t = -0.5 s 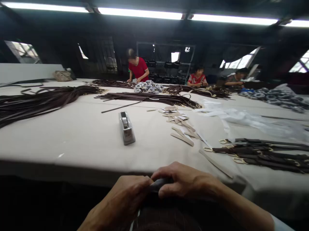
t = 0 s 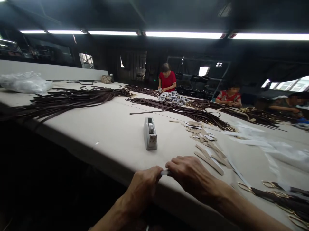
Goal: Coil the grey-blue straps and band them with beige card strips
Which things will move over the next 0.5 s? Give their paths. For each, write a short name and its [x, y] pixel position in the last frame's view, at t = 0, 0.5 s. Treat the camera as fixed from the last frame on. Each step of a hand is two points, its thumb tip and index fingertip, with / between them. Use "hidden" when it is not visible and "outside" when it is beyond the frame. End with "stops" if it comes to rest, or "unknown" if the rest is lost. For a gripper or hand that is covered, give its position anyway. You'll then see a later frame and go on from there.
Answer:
left hand: [157, 176]/[164, 177] [155, 167]/[163, 164]
right hand: [174, 173]/[173, 176] [177, 170]/[178, 190]

